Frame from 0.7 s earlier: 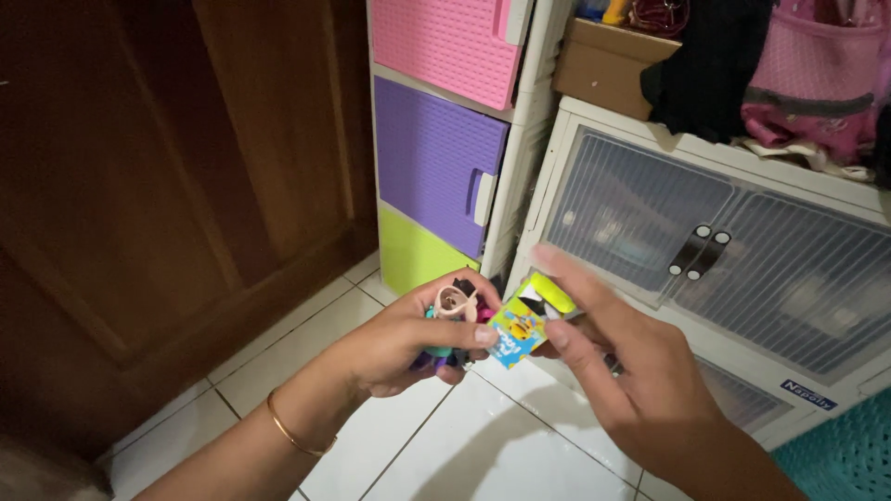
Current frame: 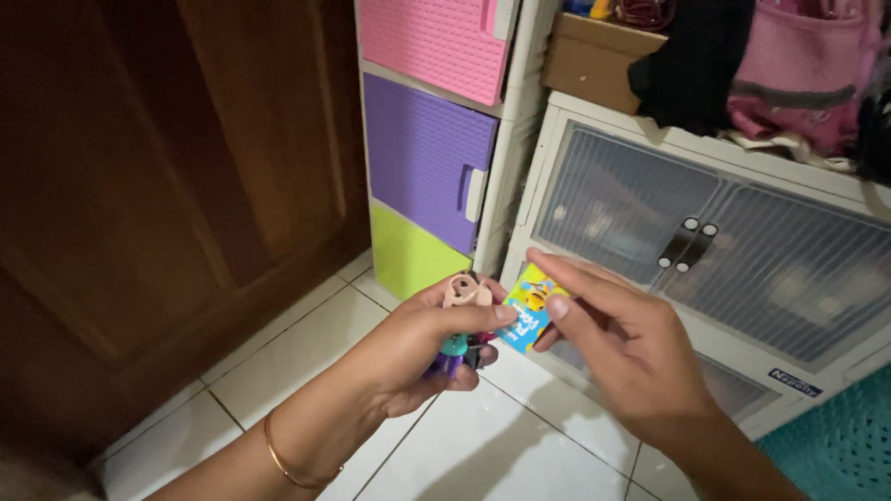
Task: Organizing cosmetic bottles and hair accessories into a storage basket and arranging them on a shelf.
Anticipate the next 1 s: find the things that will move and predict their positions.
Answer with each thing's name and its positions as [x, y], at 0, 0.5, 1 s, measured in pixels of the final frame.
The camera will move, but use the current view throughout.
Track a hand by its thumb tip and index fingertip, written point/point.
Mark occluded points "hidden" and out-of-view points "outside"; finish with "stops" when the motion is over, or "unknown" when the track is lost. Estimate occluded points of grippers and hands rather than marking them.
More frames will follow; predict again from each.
bunch of colorful hair clips: [462, 331] [469, 315] [503, 320]
small blue and yellow-green carded package: [530, 306] outside outside
left hand: [511, 314]/[501, 306] [491, 274]/[492, 285] [511, 273]/[513, 280]
right hand: [555, 308]/[533, 260] outside outside

